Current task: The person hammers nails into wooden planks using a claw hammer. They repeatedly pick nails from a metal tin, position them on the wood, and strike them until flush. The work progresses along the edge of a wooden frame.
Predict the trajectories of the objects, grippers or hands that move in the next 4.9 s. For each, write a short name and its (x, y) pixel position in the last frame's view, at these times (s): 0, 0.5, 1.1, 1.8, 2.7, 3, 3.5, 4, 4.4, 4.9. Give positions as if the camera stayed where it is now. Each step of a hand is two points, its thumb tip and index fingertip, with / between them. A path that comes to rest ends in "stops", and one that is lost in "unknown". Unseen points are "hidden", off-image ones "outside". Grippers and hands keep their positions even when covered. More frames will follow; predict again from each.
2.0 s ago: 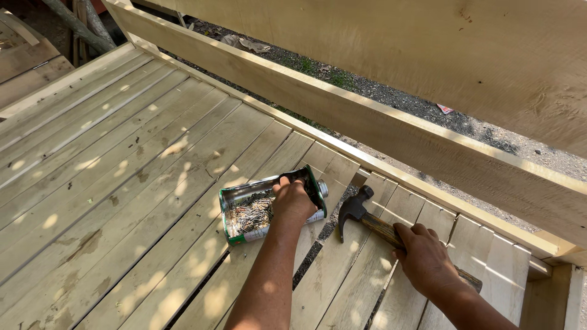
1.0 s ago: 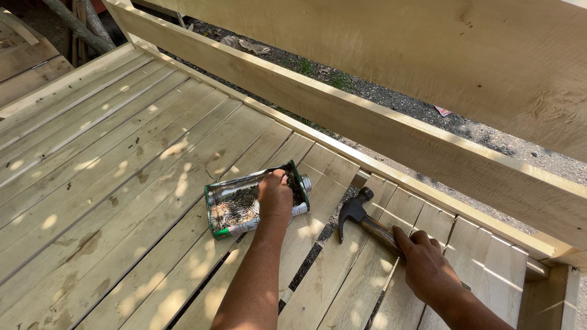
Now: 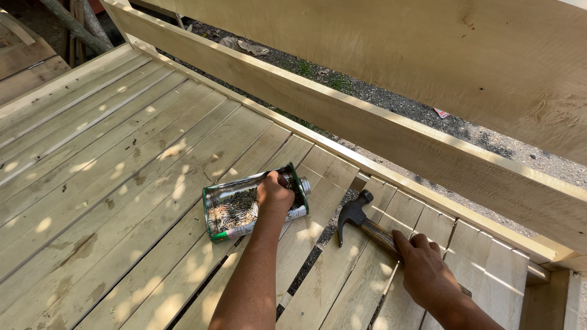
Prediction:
claw hammer with wooden handle: (381, 235) (380, 235) (382, 235) (394, 221) (392, 214) (391, 215) (385, 192) (368, 171) stops
small metal nail: hidden hidden (277, 174) (297, 170) (344, 158) (345, 158) (344, 159) hidden hidden hidden
left hand: (288, 194)/(286, 184) (287, 178)/(285, 174) (285, 170)/(284, 169) (301, 165)/(300, 162) (346, 156)/(346, 156) (347, 157)/(345, 156) (343, 158)/(342, 158) (340, 157)/(338, 157) (334, 167)/(334, 168) (333, 174)/(335, 172)
right hand: (409, 263)/(395, 231) (410, 265)/(396, 233) (413, 264)/(398, 232) (395, 240)/(400, 259) (387, 240)/(399, 248) (387, 241)/(399, 253) (381, 214)/(392, 229) (364, 191)/(376, 202) (366, 191)/(381, 201) (361, 188)/(374, 201)

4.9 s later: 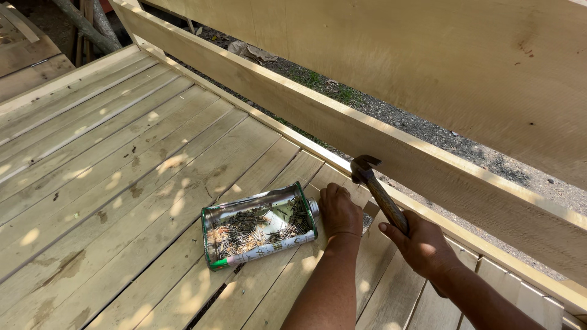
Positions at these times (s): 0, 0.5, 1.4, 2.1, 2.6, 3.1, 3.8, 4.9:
claw hammer with wooden handle: (385, 202) (383, 203) (382, 210) (385, 210) (396, 243) (392, 245) (395, 244) (377, 252)
green-rimmed metal tin of nails: (259, 226) (259, 226) (259, 226) (259, 226) (259, 226) (259, 226) (250, 216) (242, 211)
left hand: (347, 202)/(349, 199) (346, 203)/(347, 200) (347, 204)/(349, 199) (348, 202)/(349, 198) (356, 210)/(353, 198) (303, 223)/(286, 213) (278, 194)/(278, 190) (269, 184)/(269, 172)
right hand: (380, 224)/(394, 239) (375, 225)/(385, 235) (377, 229)/(389, 243) (377, 233)/(392, 246) (389, 265)/(402, 275) (389, 271)/(403, 276) (391, 268)/(399, 283) (390, 284)/(403, 281)

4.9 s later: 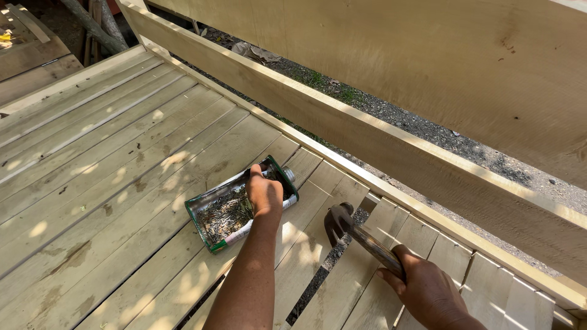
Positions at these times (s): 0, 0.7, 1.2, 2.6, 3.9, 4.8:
claw hammer with wooden handle: (370, 243) (372, 242) (379, 239) (382, 235) (399, 234) (360, 186)
small metal nail: hidden hidden (267, 170) (327, 164) (328, 164) hidden
left hand: (267, 178)/(267, 167) (262, 166)/(264, 164) (267, 172)/(272, 164) (329, 164)/(329, 163) stops
right hand: (381, 273)/(394, 272) (374, 271)/(386, 273) (378, 266)/(391, 277) (381, 261)/(392, 260) (410, 266)/(416, 260) (371, 217)/(382, 219)

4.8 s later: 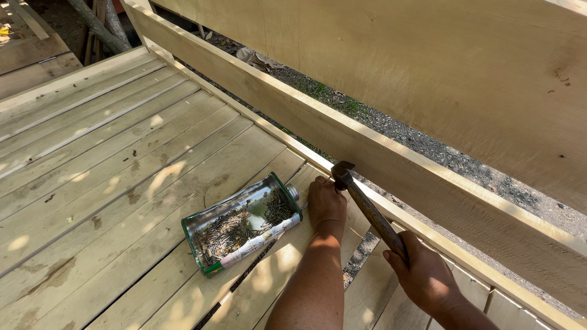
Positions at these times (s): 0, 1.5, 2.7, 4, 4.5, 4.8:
claw hammer with wooden handle: (374, 215) (375, 218) (373, 213) (374, 212) (372, 216) (382, 239)
left hand: (338, 184)/(335, 187) (326, 195)/(328, 183) stops
right hand: (386, 251)/(397, 253) (388, 253)/(399, 254) (387, 249)/(397, 250) (385, 249)/(396, 253) (382, 249)/(395, 253) (395, 275)/(403, 283)

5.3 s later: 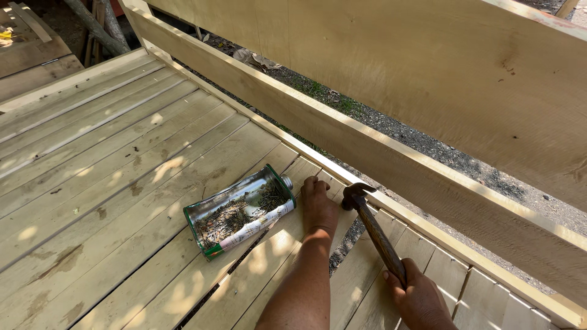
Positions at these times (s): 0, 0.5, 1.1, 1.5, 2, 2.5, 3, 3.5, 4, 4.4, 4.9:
claw hammer with wooden handle: (379, 237) (384, 242) (384, 240) (385, 240) (384, 239) (385, 240) (385, 240) (386, 240) (384, 240) (378, 236) (363, 224)
green-rimmed metal tin of nails: (239, 212) (239, 212) (239, 212) (239, 212) (230, 205) (229, 205) (229, 205) (230, 206) (229, 206) (226, 203) (220, 199)
small metal nail: hidden hidden hidden hidden hidden hidden hidden (245, 178) (292, 196) (298, 178) (300, 159)
left hand: (325, 202)/(327, 189) (293, 188)/(288, 183) (270, 197)/(269, 196) (267, 193)/(270, 192) (248, 170)/(257, 171) (255, 183)/(257, 173) (253, 180)/(254, 173) (248, 176)/(246, 166) (295, 196)/(297, 191) (302, 176)/(303, 174) (305, 156)/(302, 155)
right hand: (386, 271)/(396, 279) (391, 281)/(403, 285) (391, 278)/(402, 283) (391, 278)/(401, 287) (391, 278)/(401, 284) (392, 278)/(402, 284) (391, 277)/(402, 280) (393, 278)/(403, 283) (392, 278)/(401, 282) (383, 275)/(394, 274) (366, 260)/(377, 257)

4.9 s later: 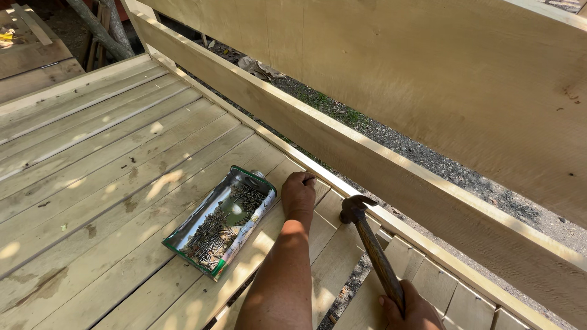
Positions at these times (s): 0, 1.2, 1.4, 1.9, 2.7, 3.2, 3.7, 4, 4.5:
claw hammer with wooden handle: (377, 254) (376, 252) (376, 248) (350, 200) (358, 206) (355, 201) (348, 201) (348, 197) (347, 195)
left hand: (314, 176)/(312, 175) (317, 177)/(314, 180) (318, 179)/(315, 181) (316, 178)/(312, 181) (319, 182)/(314, 184) (320, 182)/(315, 183) (319, 181)/(313, 183) (305, 188)/(306, 175) (298, 185)/(299, 181)
right hand: (382, 296)/(393, 293) (381, 295)/(393, 297) (387, 286)/(397, 294) (356, 235)/(371, 243) (369, 241)/(382, 248) (361, 236)/(375, 247) (354, 231)/(367, 239) stops

